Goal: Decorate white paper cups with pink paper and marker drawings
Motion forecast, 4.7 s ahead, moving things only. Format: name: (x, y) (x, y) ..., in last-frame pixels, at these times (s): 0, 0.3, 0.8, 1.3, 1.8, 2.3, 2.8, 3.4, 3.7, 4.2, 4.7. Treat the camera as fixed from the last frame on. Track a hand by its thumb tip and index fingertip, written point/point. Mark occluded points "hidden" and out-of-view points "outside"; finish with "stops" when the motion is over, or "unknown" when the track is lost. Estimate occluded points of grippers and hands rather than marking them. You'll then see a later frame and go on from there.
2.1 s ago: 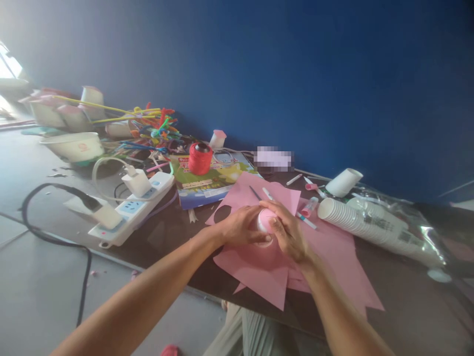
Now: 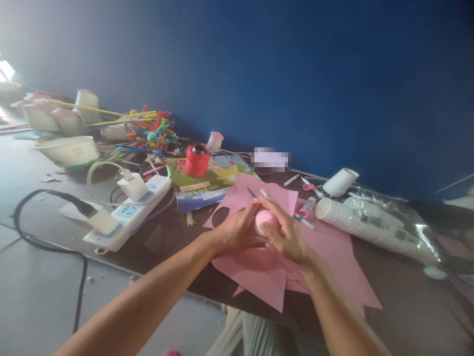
white paper cup: (261, 228) (262, 234) (263, 235) (264, 235) (264, 237) (264, 234) (262, 231) (266, 227) (267, 228) (266, 224) (261, 213)
pink paper circle: (265, 218) (266, 220) (266, 223) (266, 223) (267, 223) (266, 220) (265, 219) (273, 210) (273, 209) (271, 204) (265, 194)
left hand: (270, 246)/(267, 206) (266, 242)/(274, 207) (267, 241)/(272, 211) (266, 240)/(274, 208) (267, 242)/(272, 209) (265, 243)/(264, 200) (263, 244)/(265, 208) (273, 238)/(263, 203) (274, 234)/(266, 197) (270, 226)/(267, 199) (265, 210)/(264, 194)
right hand: (261, 224)/(260, 197) (260, 224)/(273, 189) (296, 207)/(278, 198) (273, 223)/(262, 204) (268, 235)/(262, 205) (264, 233)/(261, 208) (264, 233)/(261, 209) (277, 216)/(264, 205) (277, 213)/(263, 209) (291, 207)/(276, 191) (285, 217)/(273, 191)

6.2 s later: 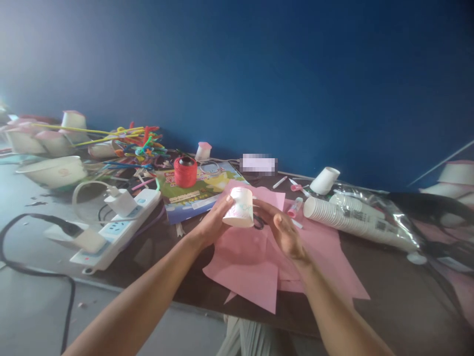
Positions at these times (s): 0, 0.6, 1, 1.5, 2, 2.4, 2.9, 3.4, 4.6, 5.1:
white paper cup: (240, 208) (235, 202) (236, 202) (234, 204) (237, 205) (239, 206) (244, 214) (246, 217) (242, 216) (241, 215)
white marker with grey cap: (254, 200) (254, 200) (254, 200) (254, 200) (261, 204) (262, 206) (278, 189) (272, 262) (282, 252) (257, 207)
left hand: (234, 196)/(246, 194) (228, 196)/(234, 186) (230, 196)/(236, 186) (236, 209)/(227, 184) (238, 213)/(231, 185) (240, 216)/(226, 186) (245, 224)/(241, 202) (247, 230)/(247, 204) (240, 227)/(240, 205) (242, 228)/(240, 205)

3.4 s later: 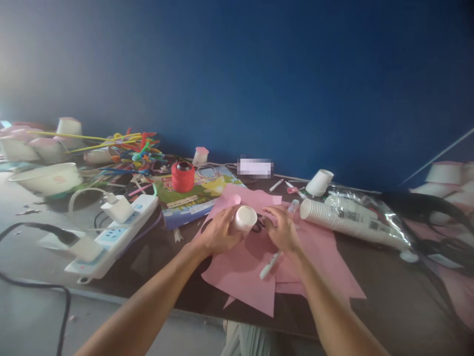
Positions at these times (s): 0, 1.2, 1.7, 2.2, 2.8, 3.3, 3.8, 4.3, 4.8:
white marker with grey cap: (270, 265) (276, 260) (247, 212) (250, 216) stops
slim white pen: (276, 185) (276, 185) (276, 185) (276, 185) (276, 185) (270, 183) (272, 190) (278, 204) (278, 193)
right hand: (266, 216)/(262, 210) (297, 249)/(290, 254) (266, 214)/(263, 217) (287, 199)/(284, 198) (280, 190)/(277, 188) (268, 184)/(272, 183) (279, 172)/(277, 172) (299, 195)/(295, 199) (276, 204)/(276, 196)

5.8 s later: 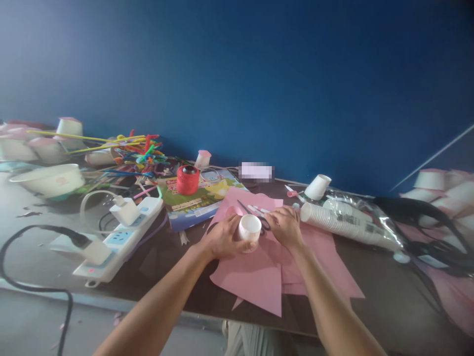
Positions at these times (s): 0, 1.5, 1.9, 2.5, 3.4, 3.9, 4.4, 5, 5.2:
slim white pen: (264, 212) (292, 231) stops
pink glue stick: (295, 209) (287, 211) (284, 210) (276, 206) (260, 207) (264, 206) (258, 206) (265, 208) (262, 209)
right hand: (266, 214)/(265, 218) (285, 213)/(284, 210) unknown

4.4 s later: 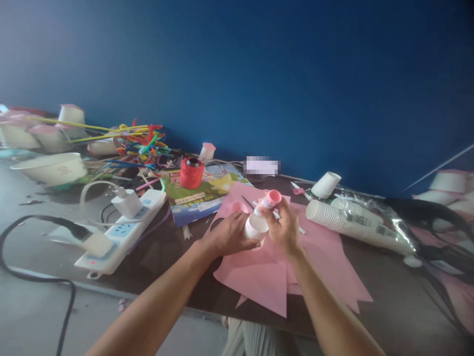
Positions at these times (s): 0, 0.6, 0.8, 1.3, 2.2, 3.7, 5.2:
pink glue stick: (268, 203) (275, 205) (272, 207) (267, 208) (263, 212) (272, 214) (272, 207)
right hand: (261, 208)/(263, 201) (267, 206)/(275, 202) (263, 208)/(269, 202) (261, 210)/(263, 208) (257, 213)/(260, 211) (275, 214)/(265, 213) (266, 214)/(266, 208)

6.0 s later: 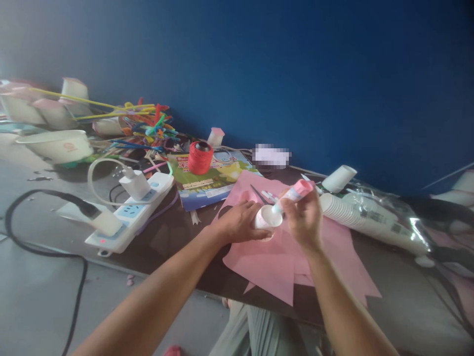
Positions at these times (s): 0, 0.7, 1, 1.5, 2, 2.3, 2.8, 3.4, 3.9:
pink glue stick: (293, 196) (284, 198) (298, 193) (289, 193) (285, 194) (283, 199) (291, 195) (284, 198) (288, 197)
right hand: (283, 199)/(290, 193) (275, 200)/(284, 194) (285, 195)/(295, 191) (278, 195)/(285, 190) (274, 199)/(280, 191) (272, 203)/(278, 195) (286, 198)/(285, 194) (280, 202)/(276, 198) (286, 201)/(278, 197)

